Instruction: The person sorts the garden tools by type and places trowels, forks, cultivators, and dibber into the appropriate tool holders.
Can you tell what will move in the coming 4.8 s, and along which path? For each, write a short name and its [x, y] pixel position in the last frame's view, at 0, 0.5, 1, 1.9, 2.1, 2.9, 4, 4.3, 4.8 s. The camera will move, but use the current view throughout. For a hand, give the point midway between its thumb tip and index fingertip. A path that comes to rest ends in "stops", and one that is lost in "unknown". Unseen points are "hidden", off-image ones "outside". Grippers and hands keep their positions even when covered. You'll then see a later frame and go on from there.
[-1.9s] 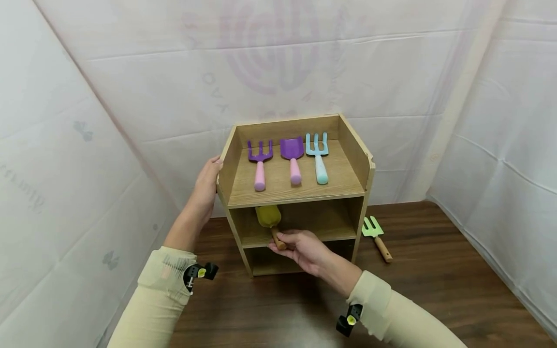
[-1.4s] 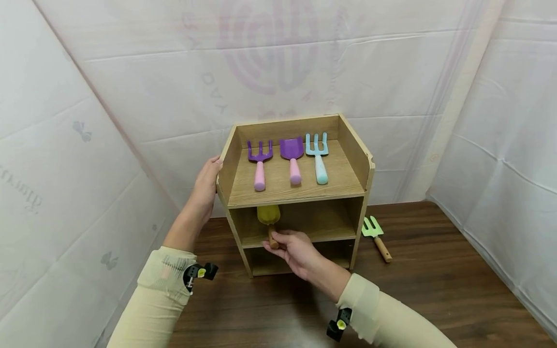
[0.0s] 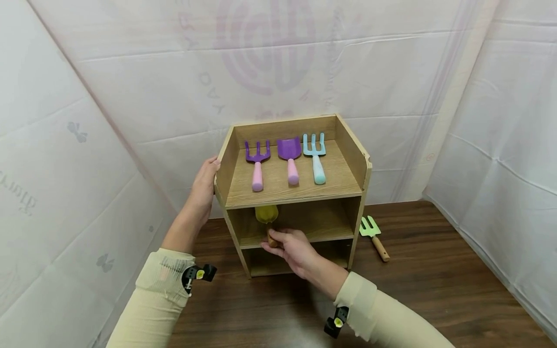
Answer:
right hand: [261, 234] [257, 243] [255, 244] [255, 245] [256, 244] [266, 248] [360, 258] [375, 249] [381, 242]

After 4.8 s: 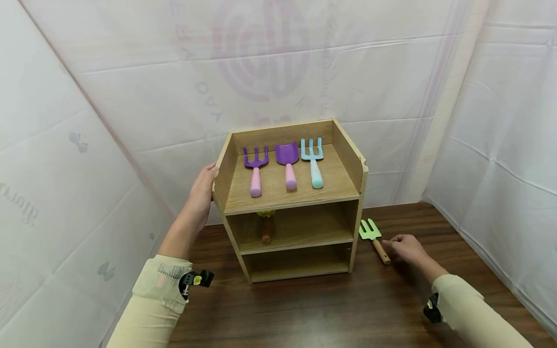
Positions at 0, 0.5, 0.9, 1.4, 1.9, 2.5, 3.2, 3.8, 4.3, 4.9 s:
green garden fork with wooden handle: [374, 240] [373, 240] [374, 240] [372, 240] [374, 241] [369, 245] [369, 238] [370, 228] [377, 197] [382, 169]
right hand: [381, 245] [374, 250] [374, 256] [377, 255] [379, 254] [372, 259] [369, 250] [367, 242] [374, 216] [382, 193]

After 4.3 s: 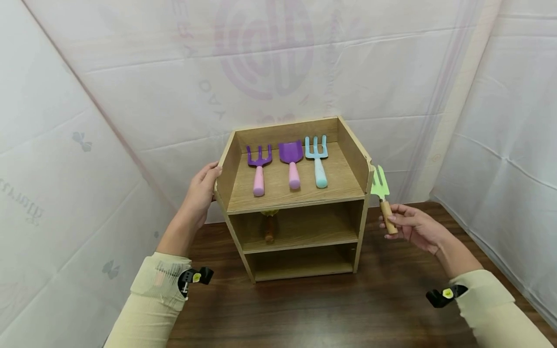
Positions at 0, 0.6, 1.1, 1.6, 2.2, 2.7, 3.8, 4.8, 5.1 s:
green garden fork with wooden handle: [383, 198] [388, 170] [375, 176] [352, 195] [318, 241] [315, 247] [318, 230] [319, 219] [318, 219]
right hand: [380, 216] [389, 194] [377, 200] [359, 221] [332, 259] [328, 264] [316, 244] [316, 224] [313, 232]

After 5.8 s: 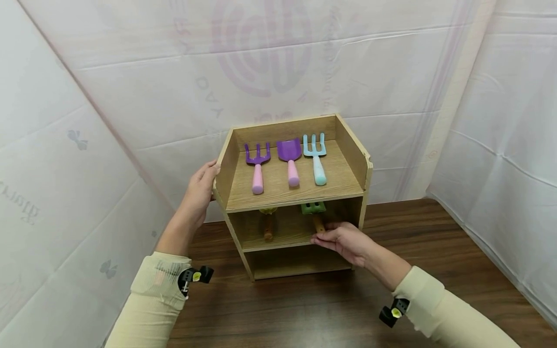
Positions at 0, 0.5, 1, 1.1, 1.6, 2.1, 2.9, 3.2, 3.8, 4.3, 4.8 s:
right hand: [312, 232] [311, 232] [311, 232] [312, 231] [312, 232] [312, 235] [313, 236] [313, 236] [322, 244] [346, 249] unknown

